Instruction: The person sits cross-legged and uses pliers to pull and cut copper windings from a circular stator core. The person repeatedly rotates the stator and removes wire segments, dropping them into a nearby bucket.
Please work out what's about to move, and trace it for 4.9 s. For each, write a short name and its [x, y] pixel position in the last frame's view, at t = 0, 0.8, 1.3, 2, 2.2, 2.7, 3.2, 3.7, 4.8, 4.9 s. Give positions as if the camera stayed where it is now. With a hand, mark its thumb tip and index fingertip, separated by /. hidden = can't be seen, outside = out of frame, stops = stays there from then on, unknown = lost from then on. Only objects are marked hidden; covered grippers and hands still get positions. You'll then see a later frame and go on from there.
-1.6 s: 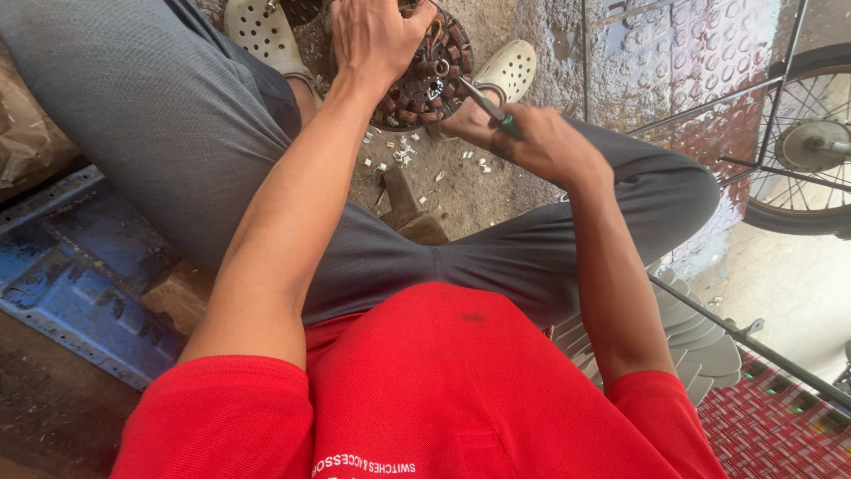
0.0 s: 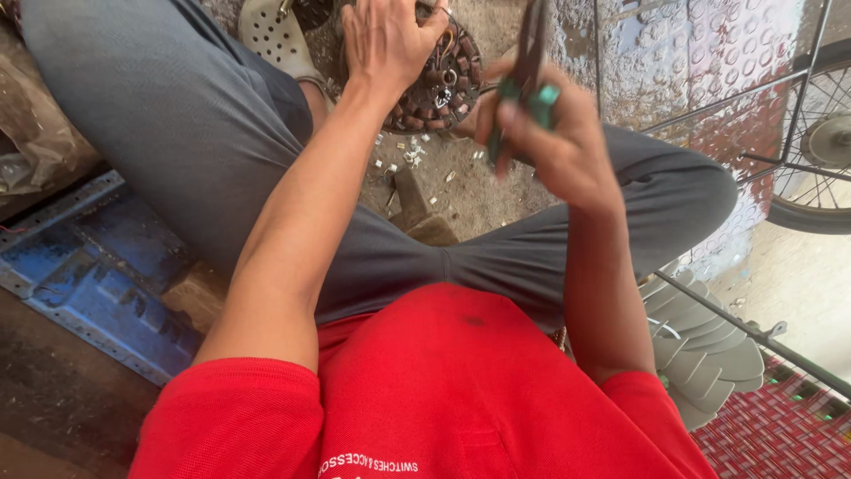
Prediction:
green-handled pliers: [524, 88] [530, 101] [503, 93] [508, 114] [504, 118] [515, 104] [519, 92] [520, 93] [512, 0] outside
left hand: [442, 5]/outside [442, 4]/outside [449, 12]/outside [460, 12]/outside [464, 21]/outside [464, 21]/outside [470, 42]/[424, 21] [472, 43]/[428, 10] [438, 57]/[454, 34] [451, 96]/[459, 44]
right hand: [505, 116]/[492, 89] [533, 123]/[534, 111] [500, 95]/[503, 92] [529, 150]/[498, 147] [509, 172]/[514, 148] [530, 137]/[517, 110] [540, 108]/[521, 106] [533, 136]/[512, 89] unknown

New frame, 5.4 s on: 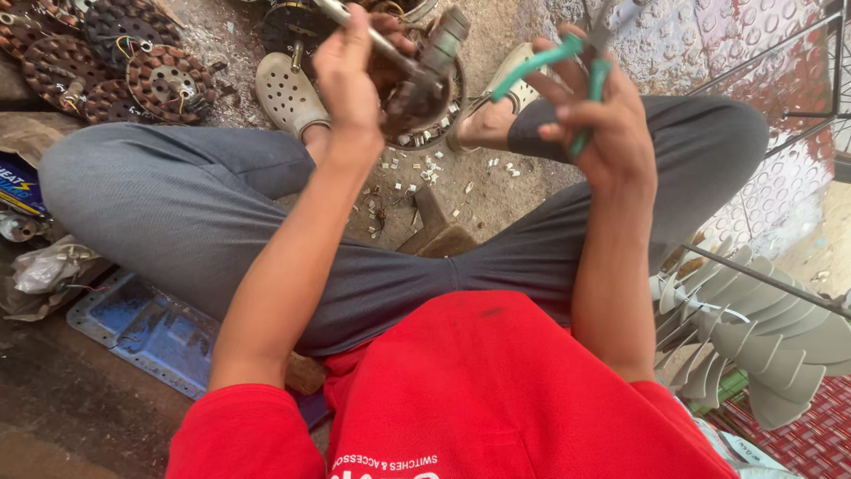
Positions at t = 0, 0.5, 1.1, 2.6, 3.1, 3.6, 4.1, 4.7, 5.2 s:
green-handled pliers: [592, 47] [568, 85] [546, 84] [536, 89] [533, 89] [534, 108] [535, 63] [527, 91] [527, 96]
copper-wound stator with shaft: [423, 77] [407, 57] [423, 139] [444, 65] [439, 61] [428, 69] [431, 109] [432, 184] [418, 201]
left hand: [355, 9]/[393, 26] outside outside/[416, 58] [443, 17]/[476, 56] [451, 18]/[475, 51] [429, 24]/[449, 44] [387, 3]/[420, 45] [388, 24]/[448, 95] [383, 48]/[450, 123]
right hand: [563, 113]/[565, 29] [537, 138]/[553, 70] [521, 122]/[533, 70] [521, 142]/[520, 85] [521, 145]/[519, 81] [518, 145]/[514, 87] [531, 117]/[525, 99] [520, 112]/[493, 97] [518, 143]/[512, 95]

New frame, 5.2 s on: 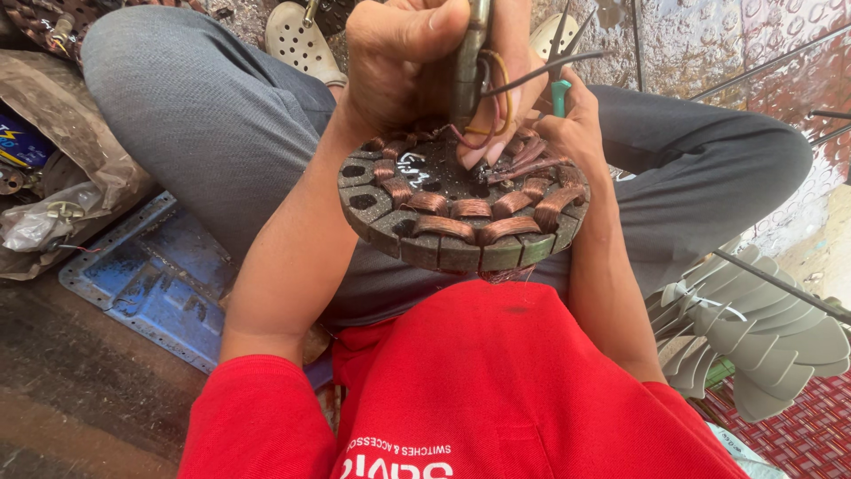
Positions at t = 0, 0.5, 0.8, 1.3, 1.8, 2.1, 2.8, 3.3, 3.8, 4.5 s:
green-handled pliers: [555, 72] [556, 73] [558, 65] [551, 91] [538, 80] [531, 77] [522, 91] [513, 96] [501, 101] [498, 100]
copper-wound stator with shaft: [464, 190] [480, 180] [504, 150] [512, 44] [489, 41] [461, 40] [437, 53] [447, 52] [451, 47] [453, 44]
left hand: [449, 11]/[505, 104] outside/[511, 86] outside/[529, 23] outside outside/[537, 8] outside/[510, 7] outside outside/[402, 5] outside outside
right hand: [539, 122]/[538, 70] [525, 114]/[517, 70] [544, 115]/[525, 81] [532, 128]/[528, 84] [522, 124]/[519, 74] [528, 131]/[514, 77] [525, 127]/[508, 82] [514, 123]/[503, 93] [519, 123]/[501, 97] [510, 124]/[490, 105]

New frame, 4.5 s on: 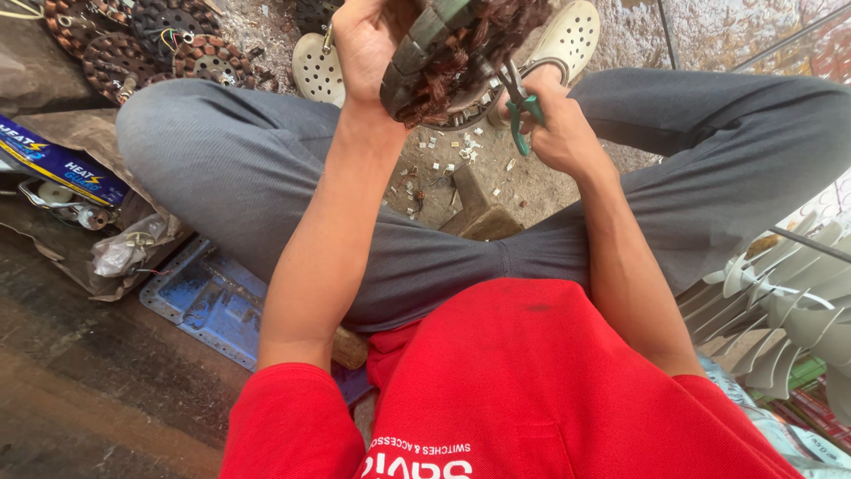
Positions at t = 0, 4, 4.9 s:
green-handled pliers: [517, 97] [474, 141] [464, 158]
copper-wound stator with shaft: [455, 51] [428, 83] [436, 77]
left hand: outside [405, 22]/[387, 30] [429, 12]/[401, 16]
right hand: [532, 119]/[509, 103] [462, 142]/[480, 144] [444, 162]/[453, 188]

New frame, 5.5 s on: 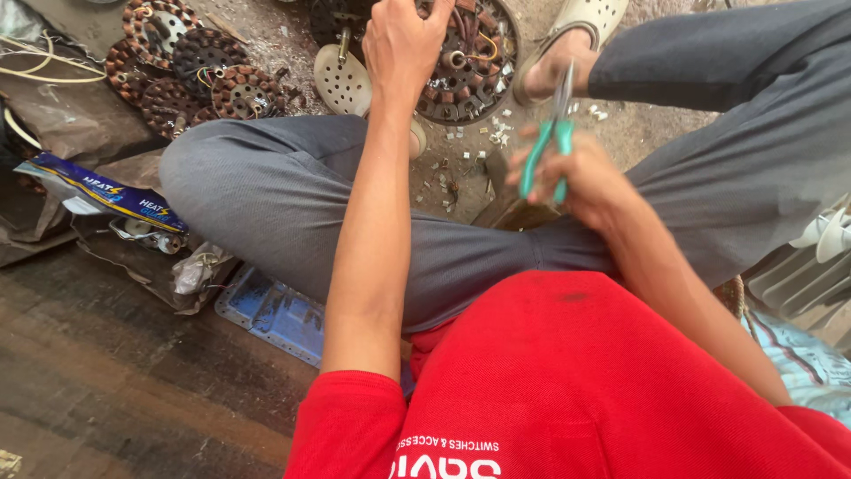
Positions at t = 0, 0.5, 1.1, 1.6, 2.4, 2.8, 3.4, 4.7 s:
green-handled pliers: [558, 120] outside [540, 103] [523, 103] [531, 85] [539, 88] [551, 80] outside
right hand: [540, 179]/[519, 130] [541, 69]/[550, 16] [560, 130]/[557, 118] [517, 129]/[533, 150] [557, 111]/[560, 79] [562, 131]/[531, 114] [566, 117]/[532, 95] [588, 47]/outside

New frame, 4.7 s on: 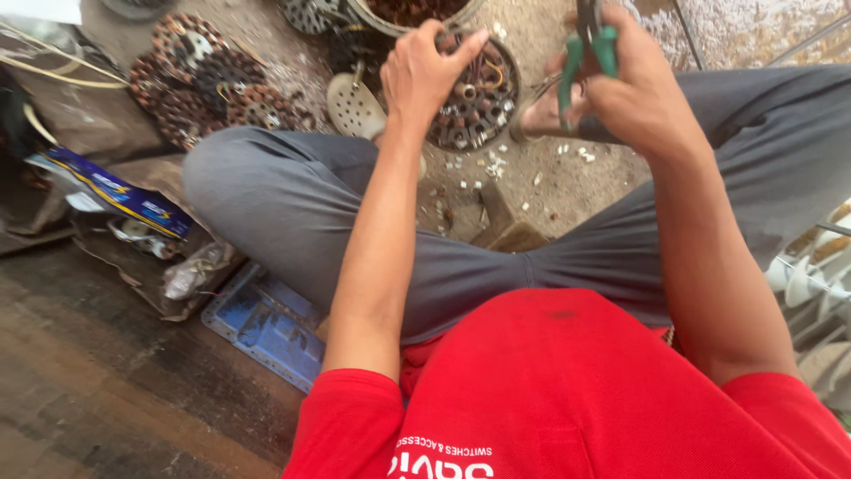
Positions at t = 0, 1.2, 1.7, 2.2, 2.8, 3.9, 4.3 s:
green-handled pliers: [589, 32] [539, 77] [529, 112] [536, 99] [540, 120] [559, 131] [551, 132]
left hand: [485, 39]/[443, 40] [480, 37]/[445, 33] [484, 38]/[444, 29] [493, 44]/[448, 30] [489, 43]/[447, 28] [464, 24]/[436, 30] [452, 32]/[421, 39]
right hand: [582, 94]/[570, 34] [552, 87]/[539, 62] [521, 131]/[519, 146] [552, 116]/[546, 74] [537, 133]/[515, 143] [556, 158]/[547, 120] [550, 160]/[541, 126]

